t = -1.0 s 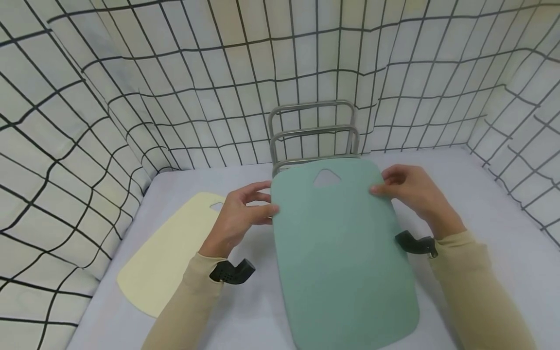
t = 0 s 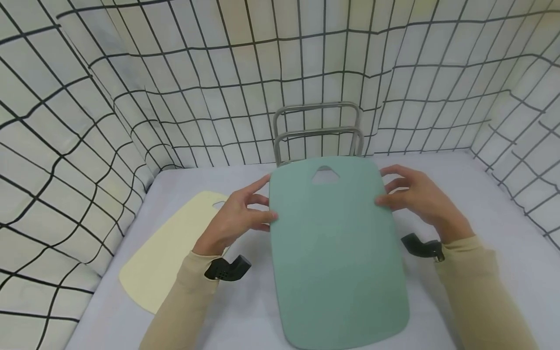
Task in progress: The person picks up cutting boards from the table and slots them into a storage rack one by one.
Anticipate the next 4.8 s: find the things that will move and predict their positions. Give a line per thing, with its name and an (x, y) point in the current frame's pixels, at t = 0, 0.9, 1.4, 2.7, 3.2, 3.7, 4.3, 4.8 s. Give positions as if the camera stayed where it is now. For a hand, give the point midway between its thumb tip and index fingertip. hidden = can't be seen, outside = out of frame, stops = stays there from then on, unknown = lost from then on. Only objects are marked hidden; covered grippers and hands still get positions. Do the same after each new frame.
green cutting board: (337, 245) (329, 236) (328, 236) (305, 215) (290, 208) (280, 202) (268, 196) (258, 190)
left hand: (264, 194) (259, 193) (260, 194) (232, 181) (216, 175) (204, 171) (192, 168) (181, 165)
right hand: (364, 187) (363, 179) (362, 177) (347, 162) (334, 156) (326, 151) (315, 148) (306, 143)

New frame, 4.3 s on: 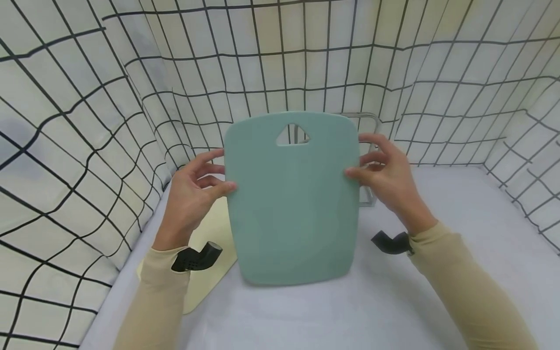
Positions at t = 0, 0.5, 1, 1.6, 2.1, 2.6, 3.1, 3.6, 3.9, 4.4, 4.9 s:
green cutting board: (293, 199) (284, 193) (273, 185) (263, 177) (255, 167) (250, 162) (242, 158) (233, 151) (228, 147) (222, 141) (220, 138)
left hand: (221, 168) (211, 165) (200, 158) (189, 150) (181, 143) (173, 138) (166, 135) (155, 129) (149, 126) (144, 122) (142, 117)
right hand: (340, 155) (332, 150) (321, 142) (312, 136) (305, 128) (303, 123) (297, 122) (287, 117) (282, 114) (276, 109) (273, 105)

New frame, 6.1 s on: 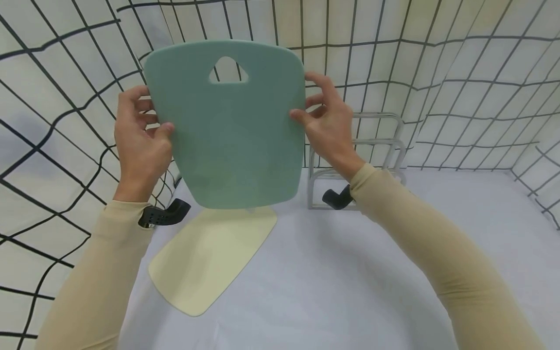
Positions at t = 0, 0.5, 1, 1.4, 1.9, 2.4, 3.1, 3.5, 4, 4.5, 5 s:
green cutting board: (230, 126) (231, 122) (232, 117) (235, 112) (239, 109) (242, 106) (247, 104) (253, 104) (259, 103) (267, 102) (276, 101)
left hand: (153, 106) (154, 104) (157, 99) (161, 96) (165, 92) (167, 89) (174, 89) (181, 89) (189, 89) (198, 88) (206, 88)
right hand: (287, 95) (287, 90) (288, 86) (291, 82) (294, 79) (296, 77) (299, 76) (304, 75) (310, 74) (318, 73) (326, 72)

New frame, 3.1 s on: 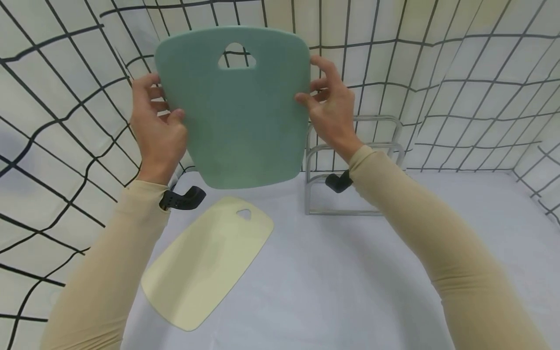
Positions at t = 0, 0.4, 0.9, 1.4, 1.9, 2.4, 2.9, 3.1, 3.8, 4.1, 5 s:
green cutting board: (239, 109) (245, 109) (251, 107) (260, 107) (269, 105) (277, 106) (288, 106) (292, 106) (307, 106) (312, 105) (327, 106)
left hand: (162, 95) (169, 95) (176, 94) (187, 94) (195, 93) (205, 93) (215, 92) (219, 92) (235, 91) (240, 92) (256, 91)
right hand: (292, 79) (297, 78) (304, 77) (312, 75) (321, 74) (330, 74) (341, 73) (344, 73) (359, 74) (366, 73) (380, 73)

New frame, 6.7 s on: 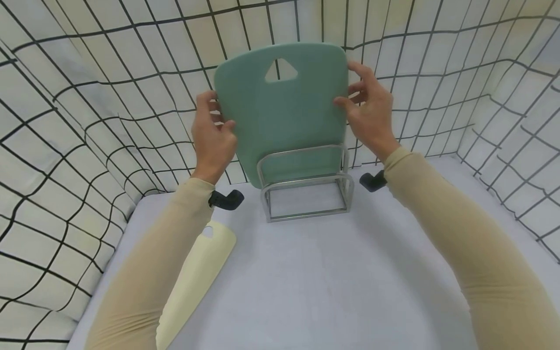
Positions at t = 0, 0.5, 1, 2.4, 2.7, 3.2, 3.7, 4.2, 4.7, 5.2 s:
green cutting board: (285, 117) (290, 119) (294, 120) stops
left hand: (216, 109) (221, 112) (226, 112) (232, 113) (233, 114) (233, 113) (234, 111) stops
right hand: (329, 81) (333, 84) (336, 87) (341, 89) (341, 90) (341, 89) (340, 88) (339, 86) stops

